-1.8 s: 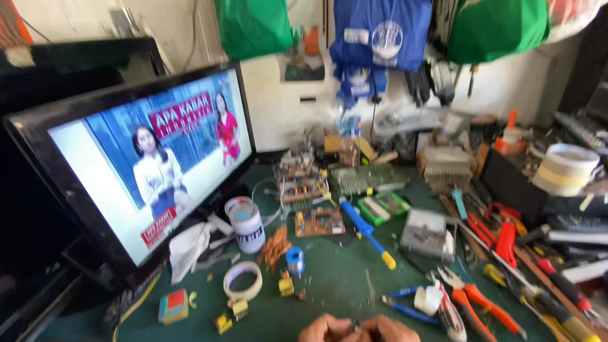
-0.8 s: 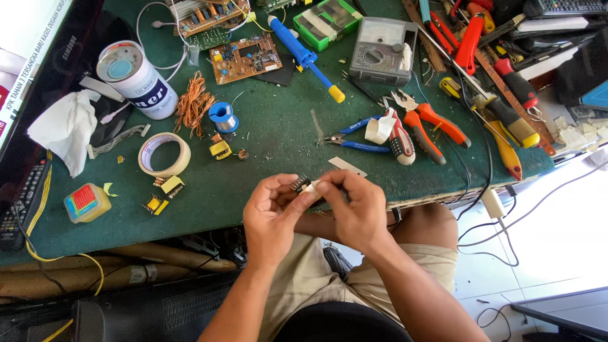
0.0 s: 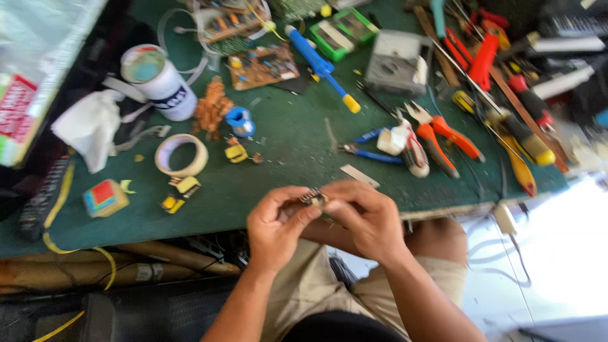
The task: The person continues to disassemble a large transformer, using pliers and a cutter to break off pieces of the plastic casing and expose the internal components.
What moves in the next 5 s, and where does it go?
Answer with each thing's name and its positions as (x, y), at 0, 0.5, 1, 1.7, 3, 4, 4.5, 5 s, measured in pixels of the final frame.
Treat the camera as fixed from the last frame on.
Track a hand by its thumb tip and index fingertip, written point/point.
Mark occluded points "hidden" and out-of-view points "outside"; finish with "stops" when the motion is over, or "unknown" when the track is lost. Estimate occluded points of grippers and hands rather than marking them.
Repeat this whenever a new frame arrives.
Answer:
small tape-wrapped transformer with pins: (314, 199) (317, 206) (322, 212) (316, 213) (320, 230) (329, 230) (315, 220) (314, 233)
left hand: (319, 210)/(305, 187) (325, 215)/(317, 202) (322, 218)/(317, 204) (311, 218)/(307, 206) (321, 242)/(318, 227) (325, 242)/(322, 234) (320, 230)/(306, 205) (316, 244)/(307, 229)
right hand: (327, 207)/(326, 194) (335, 202)/(329, 202) (334, 202)/(329, 212) (324, 216)/(333, 205) (333, 235)/(329, 247) (341, 231)/(336, 231) (338, 229)/(330, 223) (333, 237)/(326, 230)

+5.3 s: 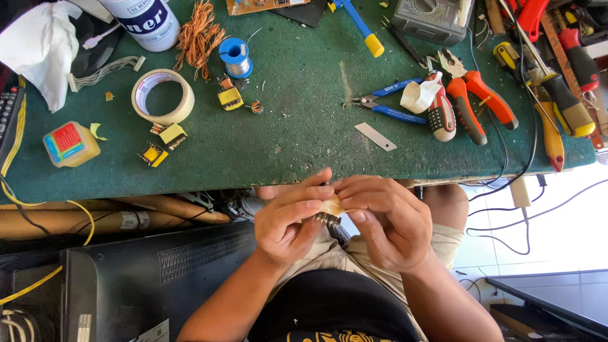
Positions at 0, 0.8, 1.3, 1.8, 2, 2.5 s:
small tape-wrapped transformer with pins: (330, 209) (306, 190) (280, 187) (312, 213) (315, 209) (318, 221)
orange-handled pliers: (468, 89) (468, 89) (467, 79) (429, 226) (374, 248) (361, 236)
left hand: (325, 218)/(322, 206) (315, 194)/(309, 176) (287, 191)/(285, 173) (322, 225)/(318, 209) (323, 220)/(318, 208) (330, 228)/(322, 211)
right hand: (353, 211)/(344, 206) (374, 189)/(368, 173) (478, 102)/(472, 116) (425, 267)/(418, 211) (370, 270)/(368, 261) (355, 256)/(361, 240)

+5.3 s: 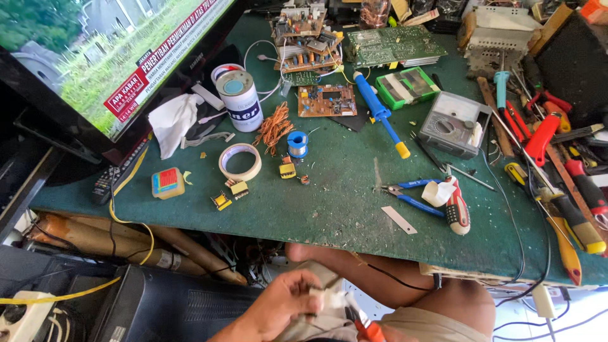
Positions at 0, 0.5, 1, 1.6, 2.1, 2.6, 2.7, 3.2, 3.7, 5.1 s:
small tape-wrapped transformer with pins: (313, 299) (322, 298) (332, 292) (323, 297) (308, 285) (310, 287) (312, 289) (325, 285) (349, 281) (357, 286)
orange-handled pliers: hidden (374, 334) (378, 330) (376, 336) (398, 335) (392, 328) (394, 330) (484, 292) (500, 227) (500, 227)
strip of cream insulating tape: (333, 297) (340, 300) (351, 299) (342, 301) (378, 309) (355, 303) hidden hidden hidden hidden
left hand: (322, 306)/(319, 290) (325, 300)/(325, 299) (348, 305)/(335, 282) (326, 296)/(338, 292) (305, 287)/(320, 272) (307, 295)/(322, 278) (309, 297)/(324, 281) (323, 284)/(338, 279) (344, 282)/(358, 262) (352, 287)/(345, 267)

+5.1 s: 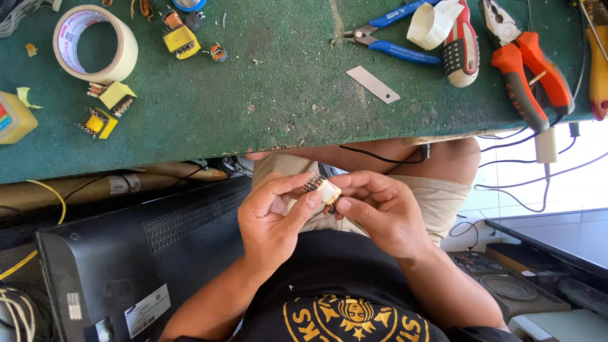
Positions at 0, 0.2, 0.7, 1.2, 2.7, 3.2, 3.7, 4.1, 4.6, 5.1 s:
small tape-wrapped transformer with pins: (326, 191) (323, 191) (313, 193) (316, 195) (308, 150) (309, 129) (308, 128) (310, 127) (313, 131) (315, 129)
silver cutter blade: (373, 85) (373, 85) (373, 85) (373, 85) (370, 85) (350, 128) (331, 130) (332, 128) (324, 137) (331, 137)
left hand: (318, 195)/(305, 173) (331, 210)/(309, 165) (315, 208)/(296, 176) (318, 208)/(303, 182) (303, 156)/(300, 127) (306, 127)/(316, 102) (301, 120)/(308, 106) (302, 120)/(308, 107) (308, 128)/(314, 118) (300, 120)/(310, 106)
right hand: (339, 206)/(333, 182) (338, 204)/(331, 180) (333, 218)/(339, 186) (337, 208)/(341, 188) (384, 87)/(392, 81) (355, 135)/(353, 126) (343, 134)/(342, 127) (346, 132)/(343, 125) (334, 141)/(324, 139) (335, 146)/(340, 134)

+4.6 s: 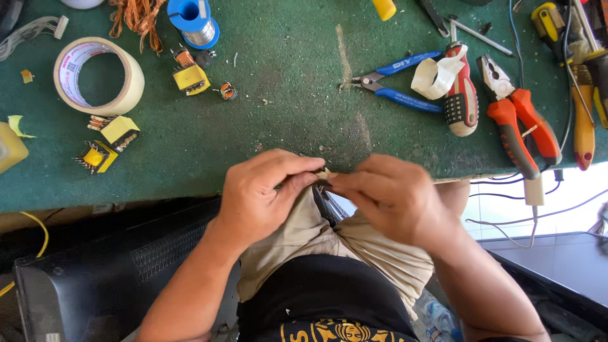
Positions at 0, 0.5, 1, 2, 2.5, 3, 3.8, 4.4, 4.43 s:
silver cutter blade: (332, 181) (337, 180) (337, 183) (335, 185) (334, 185) (336, 183) (367, 171) (339, 182) (338, 182)
left hand: (316, 172)/(323, 163) (307, 163)/(319, 151) (312, 158)/(320, 147) (312, 156)/(321, 146) (310, 155)/(319, 146) (311, 156)/(317, 146) (313, 161)/(318, 147) stops
right hand: (340, 185)/(331, 183) (340, 188)/(347, 178) (354, 182)/(343, 177) (345, 185)/(338, 188) (344, 187)/(337, 190) (345, 187)/(342, 191) (376, 177)/(375, 170) (353, 189)/(346, 181) (352, 189)/(345, 181)

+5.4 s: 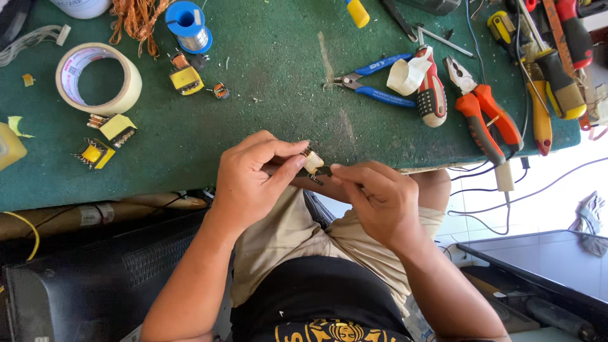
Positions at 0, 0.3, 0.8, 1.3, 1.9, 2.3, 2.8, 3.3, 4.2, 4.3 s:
small tape-wrapped transformer with pins: (313, 162) (311, 162) (311, 163) (310, 164) (312, 164) (312, 164) (311, 164) (291, 143) (282, 196) (276, 200)
silver cutter blade: (326, 171) (315, 175) (323, 169) (318, 172) (316, 179) (316, 179) (317, 180) (349, 124) (348, 130) (348, 130)
left hand: (301, 154)/(307, 142) (302, 159)/(307, 141) (300, 156)/(307, 144) (300, 157)/(305, 146) (300, 156)/(306, 145) (303, 157)/(306, 146) (303, 159)/(306, 146) (280, 150)/(268, 147) (286, 219)/(267, 169) (281, 221)/(264, 177)
right hand: (342, 175)/(333, 172) (324, 180)/(321, 174) (336, 175)/(333, 172) (334, 181)/(333, 173) (330, 186)/(324, 191) (333, 185)/(325, 191) (335, 169)/(334, 184) (367, 115)/(369, 103) (411, 132)/(425, 120) (463, 125)/(491, 115)

